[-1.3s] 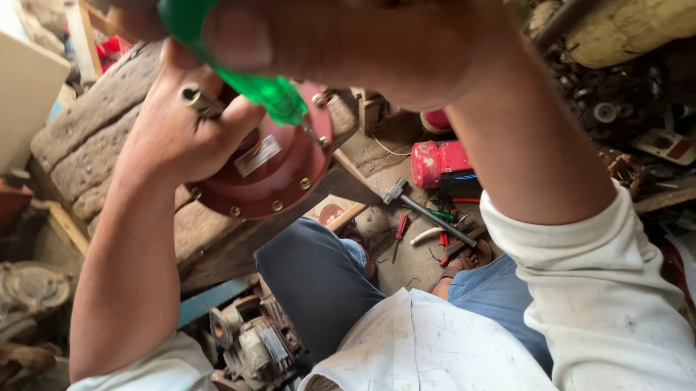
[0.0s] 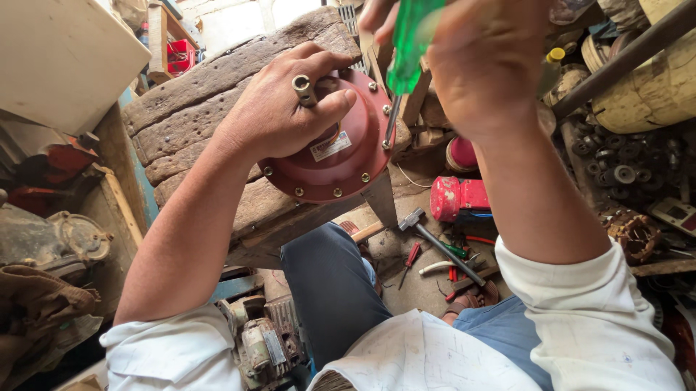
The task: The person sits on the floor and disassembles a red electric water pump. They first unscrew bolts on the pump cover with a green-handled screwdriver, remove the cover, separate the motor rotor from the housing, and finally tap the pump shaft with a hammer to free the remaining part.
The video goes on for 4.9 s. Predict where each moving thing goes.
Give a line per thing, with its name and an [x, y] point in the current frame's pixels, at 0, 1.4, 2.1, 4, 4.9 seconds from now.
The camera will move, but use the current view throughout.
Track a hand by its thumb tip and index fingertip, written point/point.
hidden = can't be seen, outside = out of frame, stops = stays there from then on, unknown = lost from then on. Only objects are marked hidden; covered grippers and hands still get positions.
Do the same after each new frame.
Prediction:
round reddish-brown motor housing: [324, 136] [374, 91] [342, 106] hidden [341, 93]
green-handled screwdriver: [407, 60] [450, 88] [485, 24] [442, 30] [451, 31]
small metal screw: [386, 144] hidden [449, 34] hidden hidden
left hand: [345, 96]/[348, 59] [409, 48]/[388, 21] [364, 105]/[361, 49] unknown
right hand: [408, 21]/[405, 19] [438, 102]/[445, 63] [458, 26]/[480, 11] outside outside

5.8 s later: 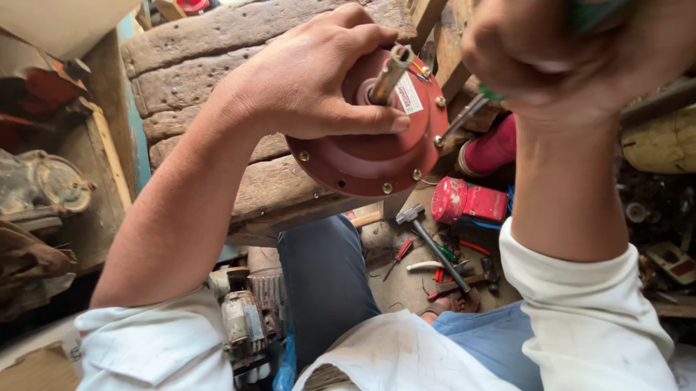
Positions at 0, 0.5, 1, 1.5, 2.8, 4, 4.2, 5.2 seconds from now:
round reddish-brown motor housing: [368, 122] [372, 138] [368, 137] [372, 120] [357, 140] [357, 141] [364, 142] [365, 131]
green-handled screwdriver: [500, 87] [512, 88] [531, 91] [618, 28] [487, 153] [539, 162] [618, 97] [592, 149]
small metal screw: [438, 141] [447, 155] [462, 177] [497, 146] [436, 164] [476, 145] [565, 75] hidden
left hand: [390, 123]/[386, 34] [394, 144]/[396, 45] [386, 145]/[392, 48] [351, 129]/outside [365, 157]/[405, 17] [365, 153]/[359, 29] [377, 150]/[387, 3] [388, 143]/[365, 71]

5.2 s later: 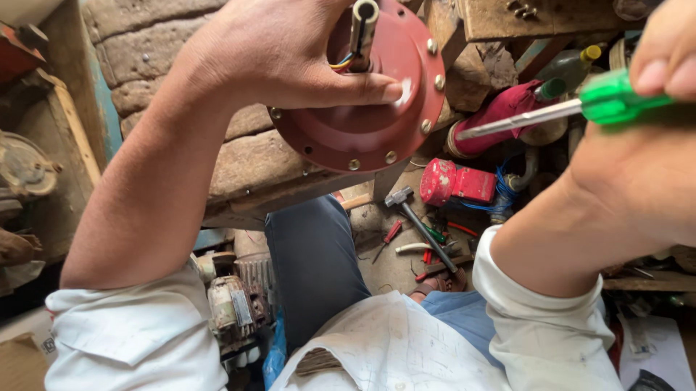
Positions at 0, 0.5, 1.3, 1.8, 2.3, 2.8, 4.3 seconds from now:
round reddish-brown motor housing: [359, 87] [346, 92] [347, 96] [353, 96] [380, 103] [369, 105] [410, 99]
green-handled screwdriver: [604, 100] [551, 55] [535, 54] [521, 56] [490, 62] [519, 65] hidden
left hand: [384, 99]/[358, 20] [392, 93]/[348, 51] [393, 97]/[354, 47] [395, 98]/[361, 32] [399, 111]/[405, 16] [394, 114]/[394, 22] [362, 29]/outside
right hand: [669, 76]/[608, 80] [604, 52]/[566, 52] [575, 64]/[553, 59] [648, 25]/[619, 29] [633, 32]/[609, 25] [688, 34]/[669, 21] unknown

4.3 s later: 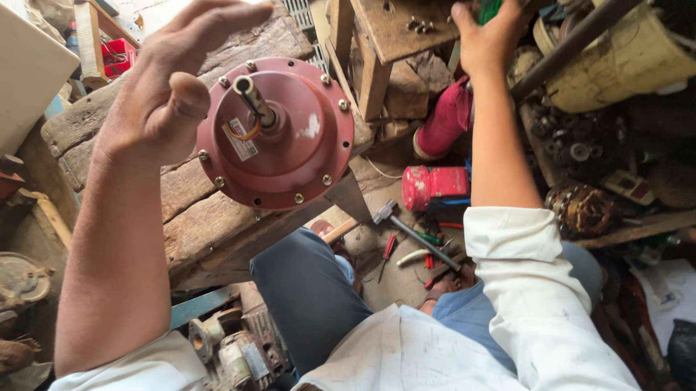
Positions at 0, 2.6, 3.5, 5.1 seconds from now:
round reddish-brown motor housing: [275, 133] [320, 201] [329, 159] [338, 156]
green-handled screwdriver: hidden [388, 274] [404, 275] [404, 275]
left hand: [177, 103]/[258, 15] [328, 174]/[292, 146] [312, 117]/[278, 84] [318, 177]/[272, 57]

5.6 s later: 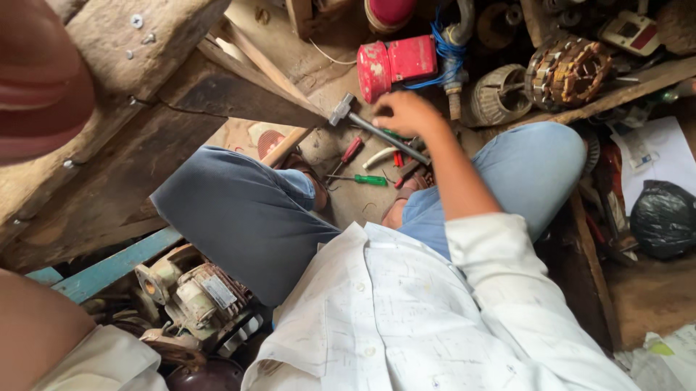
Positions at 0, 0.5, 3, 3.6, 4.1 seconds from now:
round reddish-brown motor housing: outside outside outside [20, 187] [396, 169]
green-handled flat screwdriver: [389, 134] hidden hidden [229, 75] [502, 109]
right hand: [375, 124]/[375, 111] [387, 109]/[387, 108] unknown

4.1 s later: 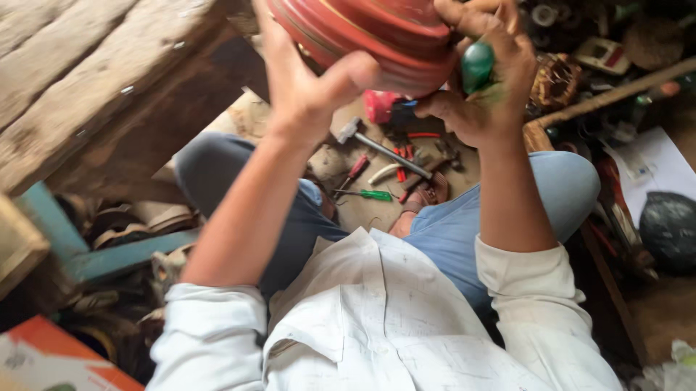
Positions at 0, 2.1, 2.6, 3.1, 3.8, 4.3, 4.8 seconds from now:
round reddish-brown motor housing: [364, 38] [433, 62] [433, 58] [432, 53] [438, 41] [443, 26] [435, 46]
green-handled flat screwdriver: [476, 67] hidden hidden hidden outside outside [471, 62]
left hand: [374, 78]/outside [448, 77]/[427, 63] unknown
right hand: [406, 110]/[443, 14] [502, 10]/[514, 27] [501, 19]/[512, 34] outside outside outside [472, 68]/[473, 48]

